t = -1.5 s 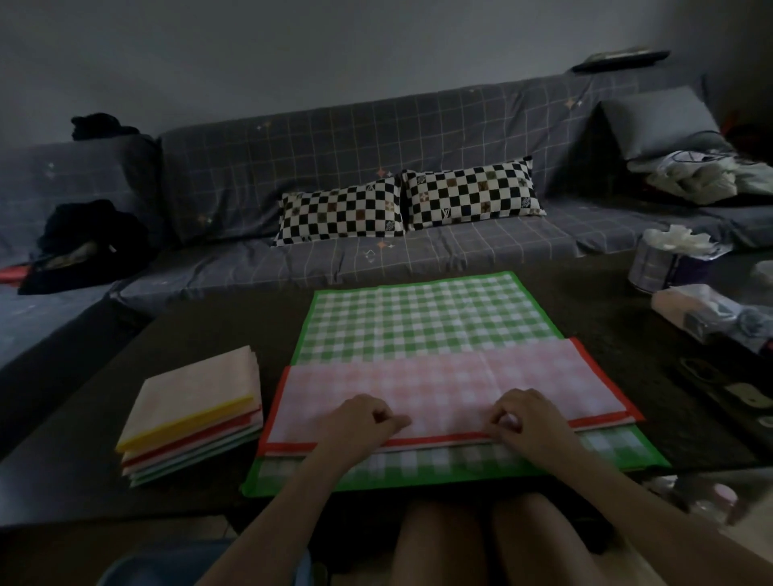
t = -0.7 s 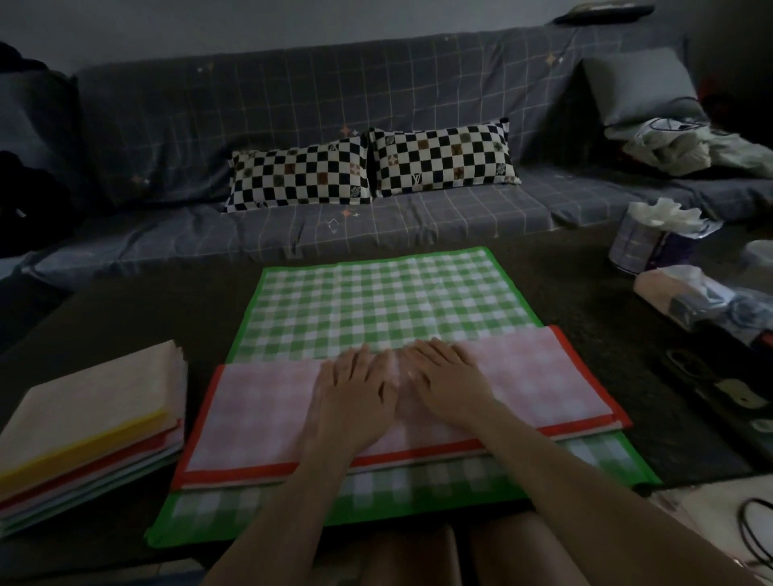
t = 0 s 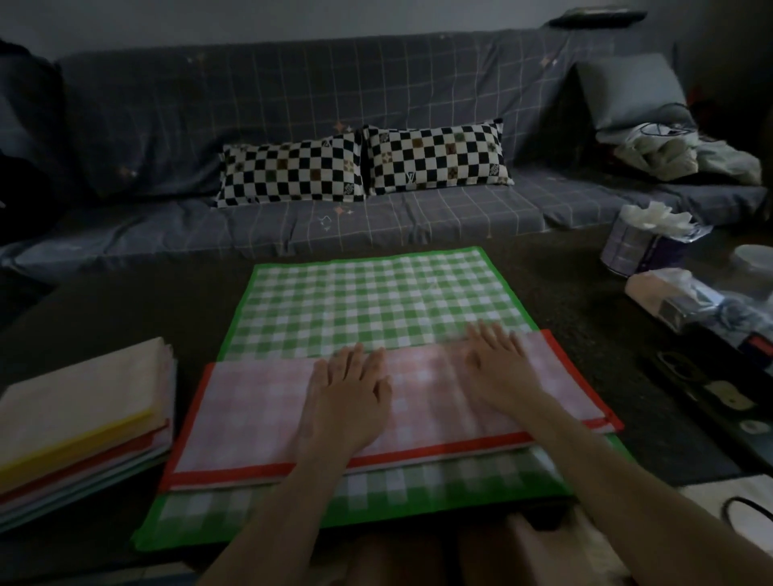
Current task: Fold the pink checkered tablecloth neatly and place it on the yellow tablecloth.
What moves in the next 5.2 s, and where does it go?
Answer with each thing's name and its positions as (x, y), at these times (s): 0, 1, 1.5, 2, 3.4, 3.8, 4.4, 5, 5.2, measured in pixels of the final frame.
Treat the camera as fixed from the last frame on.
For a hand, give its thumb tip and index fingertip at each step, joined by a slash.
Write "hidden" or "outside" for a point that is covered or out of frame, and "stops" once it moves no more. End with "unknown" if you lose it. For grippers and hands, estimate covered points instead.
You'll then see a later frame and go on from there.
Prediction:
pink checkered tablecloth: (393, 405) (419, 398) (413, 398) (426, 394) (477, 392) (464, 399) (466, 397) stops
left hand: (385, 372)/(379, 340) (283, 372)/(278, 353) (250, 372)/(240, 366) (259, 307)/(260, 316) (426, 365)/(417, 350) (420, 386)/(402, 370) (453, 422)/(442, 370) (454, 417)/(430, 366) (457, 403)/(437, 410)
right hand: (469, 349)/(471, 318) (380, 378)/(377, 348) (318, 448)/(322, 378) (312, 449)/(329, 376) (434, 415)/(458, 385) (486, 407)/(483, 383) (477, 406)/(466, 376) (498, 407)/(513, 367) (491, 406)/(495, 368)

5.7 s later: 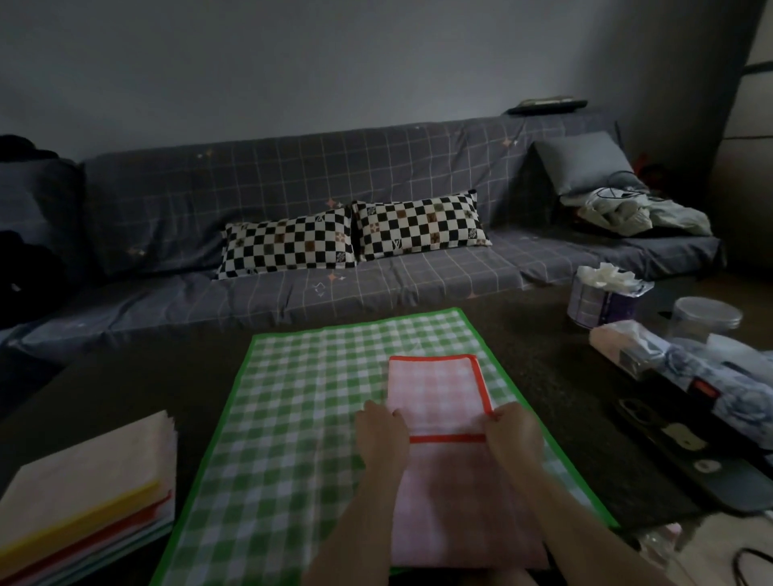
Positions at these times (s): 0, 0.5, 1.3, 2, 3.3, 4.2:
pink checkered tablecloth: (447, 449) (447, 443) (460, 481) (461, 493) (418, 470) (111, 436)
left hand: (394, 410)/(380, 414) (393, 401)/(394, 410) (376, 408)/(399, 428) (439, 457)/(436, 421) (360, 450)/(342, 412) (25, 453)/(17, 429)
right hand: (483, 416)/(488, 425) (482, 406)/(484, 417) (504, 405)/(493, 416) (454, 443)/(448, 419) (465, 423)/(469, 389) (170, 405)/(189, 379)

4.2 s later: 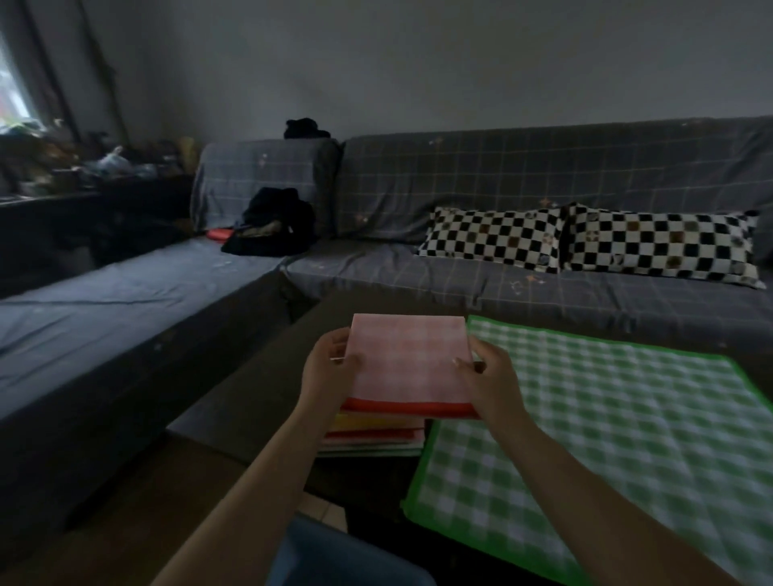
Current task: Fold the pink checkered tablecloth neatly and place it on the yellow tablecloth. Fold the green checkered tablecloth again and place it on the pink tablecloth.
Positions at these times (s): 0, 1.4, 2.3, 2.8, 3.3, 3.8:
pink checkered tablecloth: (408, 364) (369, 389) (375, 384) (369, 389) stops
green checkered tablecloth: (610, 423) (610, 423) (610, 423) (610, 423) (610, 423) (633, 454)
left hand: (356, 353)/(351, 334) (331, 393)/(327, 380) (379, 397)/(376, 376) (544, 506)/(542, 477) outside/(637, 580) outside
right hand: (451, 356)/(460, 339) (402, 393)/(404, 375) (422, 404)/(427, 383) (583, 517)/(573, 496) outside outside

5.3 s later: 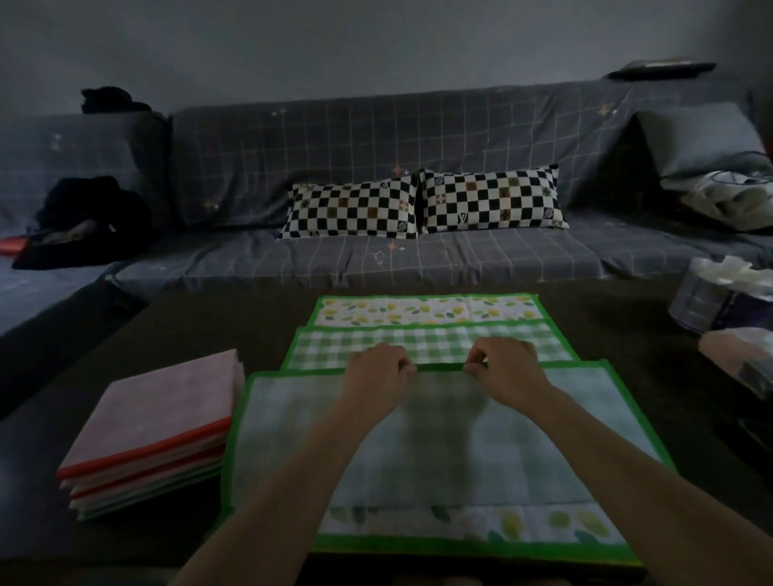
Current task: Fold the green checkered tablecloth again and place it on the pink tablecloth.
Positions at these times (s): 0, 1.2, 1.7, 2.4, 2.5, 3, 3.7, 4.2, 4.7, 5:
green checkered tablecloth: (441, 411) (431, 401) (449, 393) (463, 390) (460, 390) (439, 418) (437, 449) (447, 411) (450, 442) (450, 435)
left hand: (412, 360)/(407, 364) (420, 428)/(408, 391) (423, 428)/(405, 394) (332, 427)/(321, 394) (333, 425)/(321, 394) (381, 356)/(379, 341) (397, 314)/(393, 322) (396, 295)/(387, 303) (387, 424)/(391, 434) (395, 484)/(388, 492)
right hand: (463, 357)/(467, 358) (533, 409)/(541, 380) (436, 414)/(436, 387) (439, 417)/(442, 385) (439, 417)/(440, 386) (451, 352)/(449, 335) (458, 315)/(461, 316) (480, 293)/(486, 292) (500, 429)/(511, 428) (500, 486)/(510, 490)

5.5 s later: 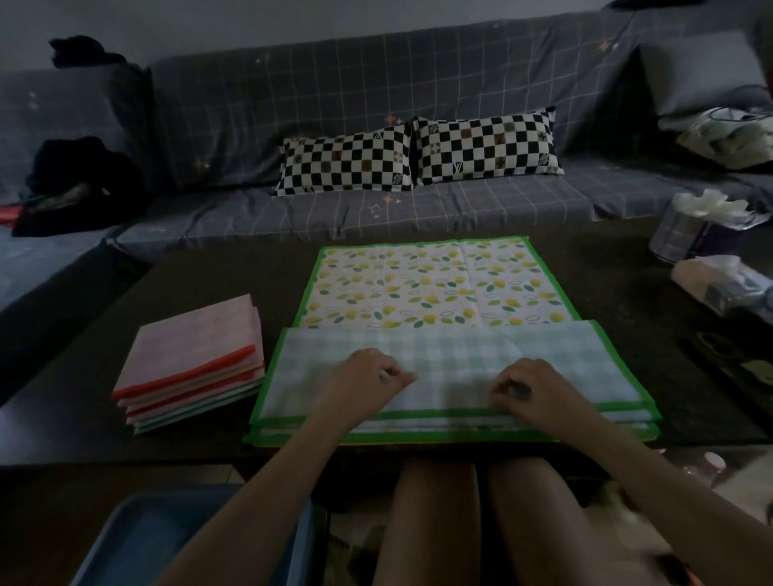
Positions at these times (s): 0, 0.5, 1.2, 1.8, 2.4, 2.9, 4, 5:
green checkered tablecloth: (447, 375) (446, 374) (447, 382) (446, 373) (454, 377) (464, 377) (468, 367) (520, 375)
left hand: (415, 370)/(403, 383) (443, 352)/(435, 324) (438, 348)/(435, 320) (436, 345)/(432, 321) (338, 348)/(336, 323) (340, 344)/(335, 324) (348, 272)/(348, 274) (471, 309)/(463, 321)
right hand: (486, 400)/(493, 396) (481, 377)/(484, 369) (532, 335)/(541, 311) (452, 338)/(448, 314) (449, 344)/(450, 316) (383, 378)/(382, 342) (375, 396)/(387, 341) (484, 373)/(494, 349)

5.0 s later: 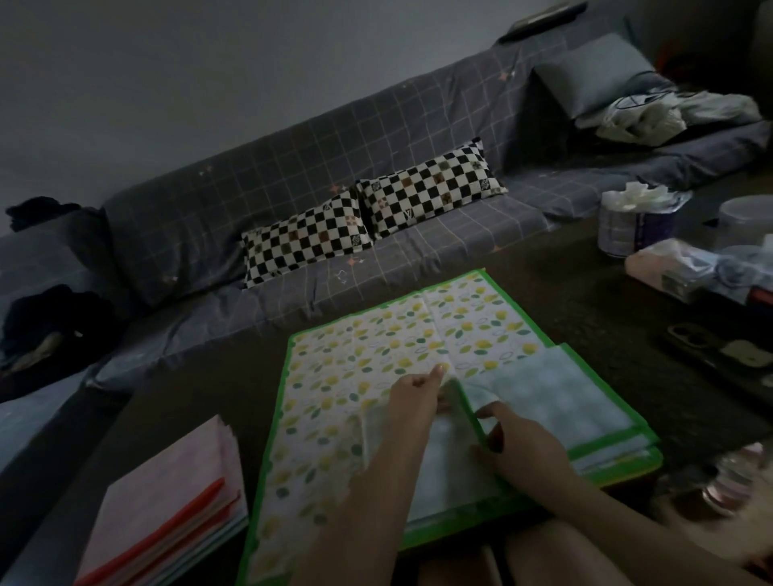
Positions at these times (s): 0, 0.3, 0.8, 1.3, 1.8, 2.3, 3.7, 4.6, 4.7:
green checkered tablecloth: (507, 425) (496, 427) (485, 402) (482, 396) (487, 395) (490, 396) (471, 408) (493, 450) (493, 455)
left hand: (441, 367)/(438, 380) (430, 389)/(434, 392) (438, 414)/(437, 410) (464, 413)/(452, 381) (469, 411)/(453, 381) (446, 362)/(435, 364) (384, 379)/(412, 396) (445, 405)/(445, 406) (462, 412)/(457, 396)
right hand: (467, 438)/(472, 406) (466, 431)/(465, 405) (497, 377)/(476, 366) (482, 409)/(476, 387) (505, 402)/(512, 368) (518, 362)/(530, 344) (513, 338)/(505, 361) (492, 394)/(478, 376) (481, 401)/(470, 381)

